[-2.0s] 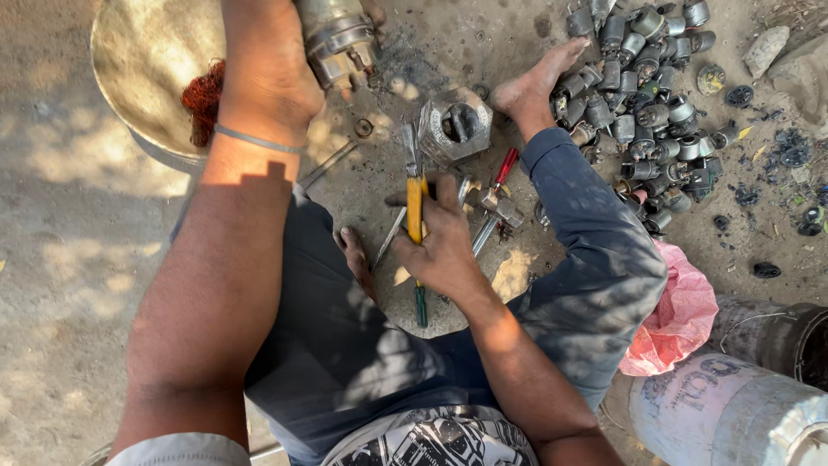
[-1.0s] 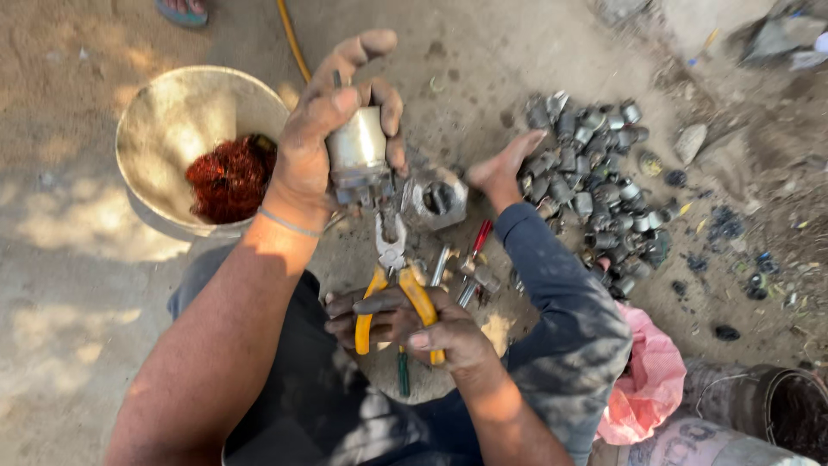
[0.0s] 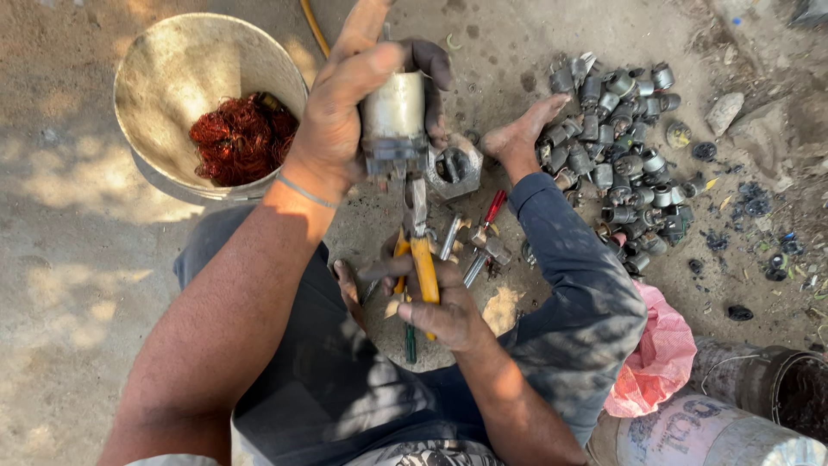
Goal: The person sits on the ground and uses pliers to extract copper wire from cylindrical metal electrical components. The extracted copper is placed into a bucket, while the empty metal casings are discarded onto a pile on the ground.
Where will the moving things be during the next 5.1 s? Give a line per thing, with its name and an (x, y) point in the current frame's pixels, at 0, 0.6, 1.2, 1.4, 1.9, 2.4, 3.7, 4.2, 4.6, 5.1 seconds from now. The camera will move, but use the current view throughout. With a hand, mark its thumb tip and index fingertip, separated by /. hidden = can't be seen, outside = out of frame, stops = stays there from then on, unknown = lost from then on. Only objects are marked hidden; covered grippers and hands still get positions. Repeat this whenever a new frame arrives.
cylindrical metal solenoid: (395, 119) (407, 116) (427, 152) (418, 117) (433, 98) (417, 99) (421, 114) (436, 95) (427, 98) (415, 114)
yellow-handled pliers: (418, 243) (404, 221) (400, 273) (421, 254) (436, 230) (420, 236) (423, 231) (438, 221) (452, 212) (429, 234)
left hand: (383, 55)/outside (437, 76)/(410, 80) (394, 88)/(492, 127) (407, 73)/(450, 49) (472, 87)/(439, 81) (395, 59)/(440, 62) (440, 73)/(433, 66) (465, 93)/(445, 68) (416, 57)/(414, 61) (418, 60)/(442, 72)
right hand: (404, 316)/(373, 276) (388, 258)/(375, 243) (409, 356)/(369, 333) (442, 335)/(405, 317) (425, 271)/(419, 246) (422, 306)/(387, 278) (413, 296)/(385, 254) (412, 276)/(399, 243) (428, 269)/(416, 238) (441, 305)/(399, 276)

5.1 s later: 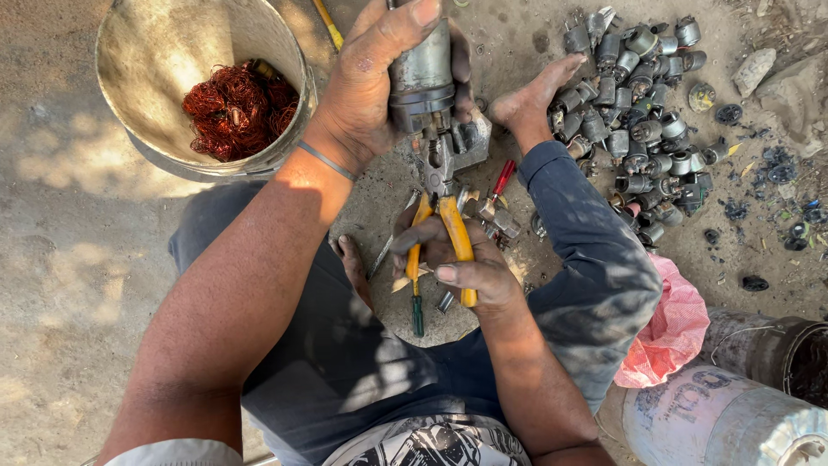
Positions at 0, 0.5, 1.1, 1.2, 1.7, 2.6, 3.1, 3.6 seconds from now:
cylindrical metal solenoid: (420, 71) (426, 76) (438, 75) (412, 54) (424, 55) (395, 61) (457, 112) (471, 122)
yellow-handled pliers: (437, 205) (428, 194) (430, 206) (427, 191) (448, 188) (427, 196) (395, 222) (395, 222)
left hand: (424, 5)/(451, 21) (436, 45)/(424, 38) (456, 43)/(450, 39) (456, 35)/(425, 32) (451, 43)/(434, 16) (388, 2)/(381, 9) (477, 80)/(480, 65) (498, 98)/(507, 65)
right hand: (451, 280)/(406, 249) (410, 244)/(400, 220) (403, 266)/(385, 237) (417, 240)/(414, 207) (423, 249)/(413, 217) (422, 241)/(422, 222) (478, 172)/(426, 177) (467, 183)/(447, 174)

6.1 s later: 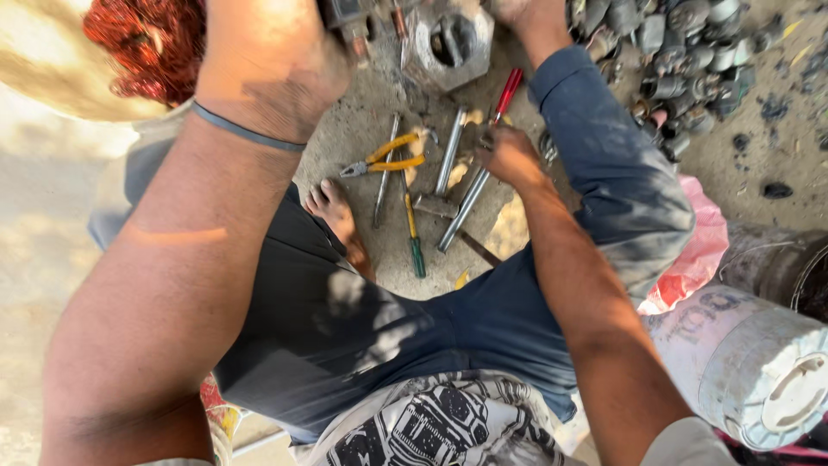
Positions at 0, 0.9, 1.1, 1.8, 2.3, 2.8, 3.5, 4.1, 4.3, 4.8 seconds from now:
cylindrical metal solenoid: (356, 16) outside outside outside outside outside outside outside outside outside
yellow-handled pliers: (382, 159) (397, 178) (397, 142) hidden hidden hidden hidden (391, 286) hidden hidden
right hand: (484, 158)/(488, 143) (407, 179)/(410, 163) (400, 150)/(411, 142) (405, 232)/(364, 157) (403, 254)/(382, 239) (406, 253)/(374, 206) (387, 245)/(377, 218) (400, 214)/(375, 191) (415, 236)/(383, 183) (450, 265)/(386, 229)

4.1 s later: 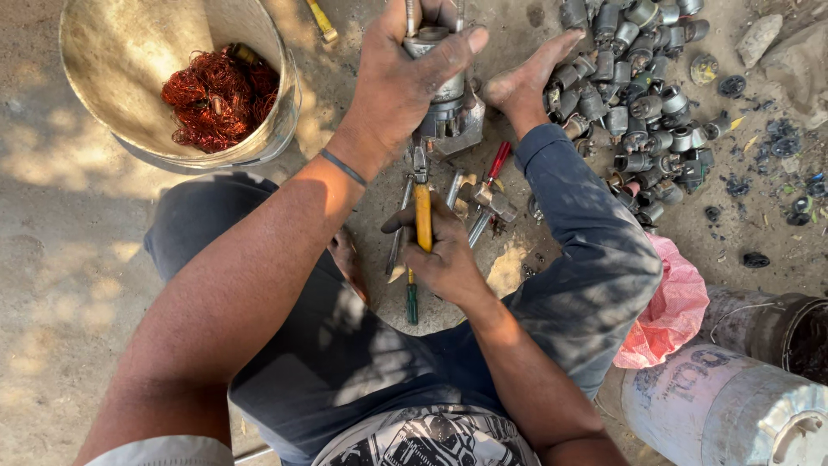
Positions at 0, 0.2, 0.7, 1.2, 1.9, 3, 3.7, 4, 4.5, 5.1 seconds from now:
cylindrical metal solenoid: (442, 78) (418, 52) (434, 74) (429, 72) (430, 72) (437, 68) (426, 54) (428, 54) (438, 68) (481, 116)
yellow-handled pliers: (422, 194) (428, 198) (427, 206) (425, 198) (424, 205) (426, 197) (430, 186) (423, 189) (410, 213) (418, 168)
left hand: (478, 36)/(459, 22) outside (450, 36)/(465, 24) (447, 26)/(449, 19) (447, 27)/(452, 26) (457, 24)/(449, 17) (444, 4)/(440, 6) (448, 14)/(433, 15) (466, 89)/(452, 74) (505, 130)/(470, 89)
right hand: (410, 248)/(390, 227) (422, 262)/(399, 216) (451, 280)/(399, 249) (432, 271)/(394, 227) (460, 276)/(408, 250) (424, 249)/(402, 210) (418, 253)/(397, 204) (439, 269)/(394, 223) (428, 207)/(434, 184) (485, 170)/(483, 160)

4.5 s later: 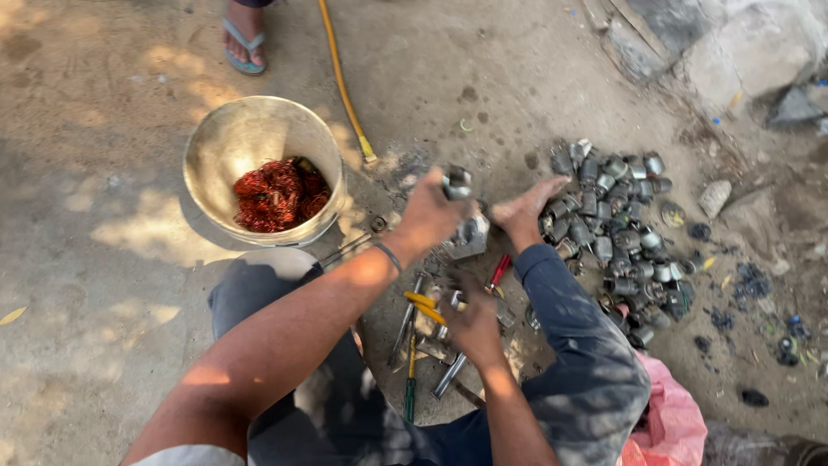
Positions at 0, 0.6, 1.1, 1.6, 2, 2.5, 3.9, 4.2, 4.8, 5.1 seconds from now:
cylindrical metal solenoid: (455, 188) (488, 224) (471, 224) (477, 230) (482, 223) (478, 226) stops
yellow-handled pliers: (424, 306) (434, 267) stops
left hand: (476, 203)/(466, 193) (507, 235)/(479, 204) (495, 233)/(472, 208) (496, 233)/(477, 209) (499, 223)/(478, 208) (499, 220)/(473, 209) (495, 223)/(472, 209) stops
right hand: (443, 295)/(448, 276) (491, 267)/(490, 259) (478, 267)/(480, 258) (478, 269)/(481, 260) (487, 267)/(490, 260) (490, 264)/(490, 255) (486, 267)/(484, 259) stops

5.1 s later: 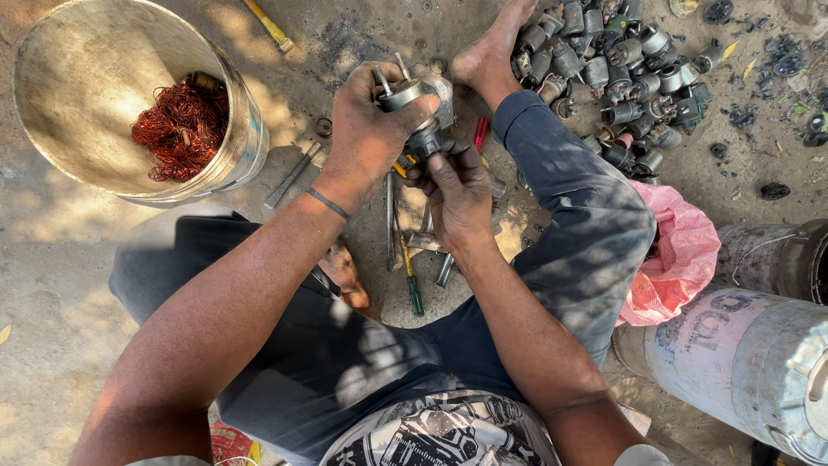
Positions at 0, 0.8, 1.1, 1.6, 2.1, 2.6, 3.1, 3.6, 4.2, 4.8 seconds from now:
right hand: (437, 160)/(438, 149) (441, 159)/(439, 149) (438, 161)/(440, 149) (437, 160)/(438, 151) (441, 159)/(439, 150) (430, 161)/(432, 155) (443, 154)/(426, 166) stops

